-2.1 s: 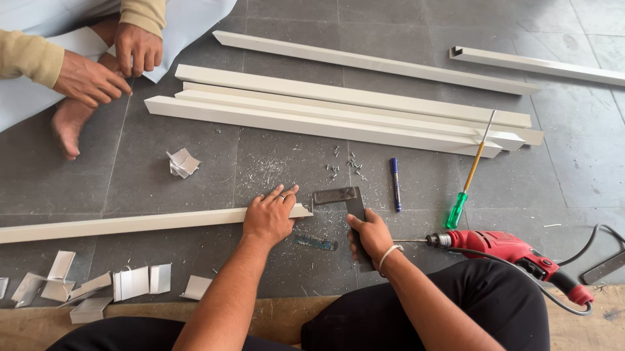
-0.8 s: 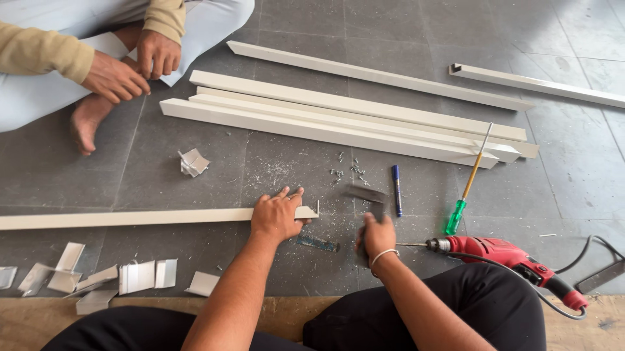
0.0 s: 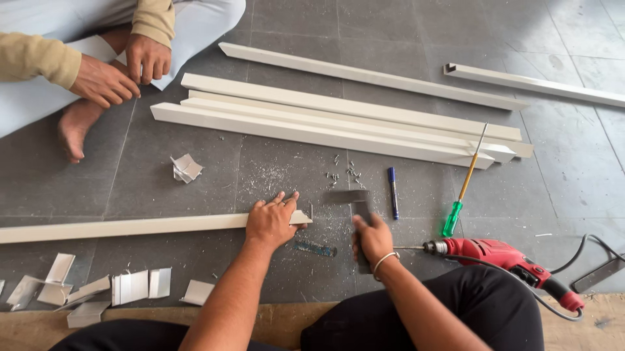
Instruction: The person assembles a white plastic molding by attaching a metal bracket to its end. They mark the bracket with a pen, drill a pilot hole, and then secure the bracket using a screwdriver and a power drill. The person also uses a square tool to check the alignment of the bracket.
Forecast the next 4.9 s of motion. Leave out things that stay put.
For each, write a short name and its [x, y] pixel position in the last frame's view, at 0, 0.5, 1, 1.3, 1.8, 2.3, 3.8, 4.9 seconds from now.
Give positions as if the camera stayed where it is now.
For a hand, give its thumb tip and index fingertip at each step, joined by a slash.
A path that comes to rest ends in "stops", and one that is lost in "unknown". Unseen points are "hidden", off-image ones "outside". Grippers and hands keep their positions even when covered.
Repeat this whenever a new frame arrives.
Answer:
long white molding with mitred ends: [154, 226] [151, 226] [143, 228] [152, 231] [164, 234] [182, 229] [148, 233] [250, 207]
dark metal try square: [361, 212] [364, 209] [349, 217] [359, 214] [352, 217] [349, 228] stops
small metal corner bracket: [310, 213] [310, 213] [310, 213] [305, 216] [305, 221] [332, 208] [357, 209] outside
left hand: [305, 225]/[297, 192] [302, 224]/[296, 192] [302, 223]/[294, 191] [293, 230]/[289, 206] [290, 239]/[284, 204] [297, 224]/[294, 199] [159, 185]/[93, 187] [240, 198]/[245, 184]
right hand: [353, 217]/[356, 225] [357, 216]/[359, 220] [342, 224]/[348, 228] [350, 218]/[352, 222] [342, 231]/[363, 225] [317, 233]/[322, 193] [349, 230]/[355, 192] [466, 204]/[426, 183]

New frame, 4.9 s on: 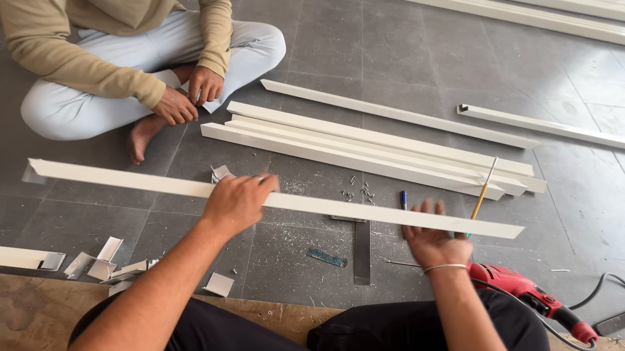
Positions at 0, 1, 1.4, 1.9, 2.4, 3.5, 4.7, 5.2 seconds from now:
long white molding with mitred ends: [275, 200] [222, 218] [202, 217] [192, 226] [196, 230] [175, 230] [175, 230] [189, 229]
dark metal try square: [361, 239] [361, 239] [360, 231] [410, 220] [460, 189] [449, 204] stops
red corded power drill: [513, 289] [513, 289] [513, 289] [513, 289] [513, 289] [545, 222] [406, 227] [433, 195]
small metal corner bracket: [34, 175] [1, 237] hidden hidden hidden hidden hidden hidden
left hand: [266, 198]/[272, 185] [196, 224]/[207, 203] [201, 216]/[207, 205] [220, 235]/[230, 214] [296, 240]/[292, 216] [316, 204]/[320, 203] [276, 193]/[280, 196] [327, 234]/[335, 219]
right hand: [470, 222]/[433, 203] [368, 221]/[371, 217] [355, 245]/[375, 229] [402, 229]/[417, 226] [459, 201]/[469, 183] [585, 210]/[538, 213] [424, 247]/[412, 223] [431, 207]/[442, 192]

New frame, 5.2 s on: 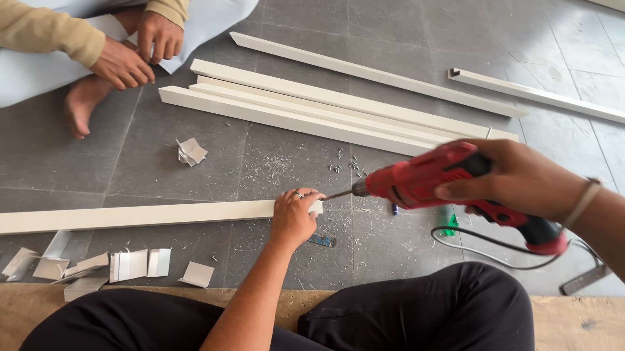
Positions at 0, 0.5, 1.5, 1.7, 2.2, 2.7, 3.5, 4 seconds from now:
long white molding with mitred ends: [156, 214] [157, 214] [164, 214] [166, 211] [169, 214] [159, 214] [183, 214] [168, 214]
red corded power drill: [444, 182] [406, 172] [395, 170] [380, 167] [377, 164] [364, 150] [374, 146] [372, 148]
right hand: [438, 194]/[446, 174] [401, 188]/[412, 161] [383, 188]/[389, 155] [374, 188]/[377, 154] [370, 191]/[372, 155] [356, 176]/[357, 149] [363, 171]/[368, 146] [367, 173]/[372, 154]

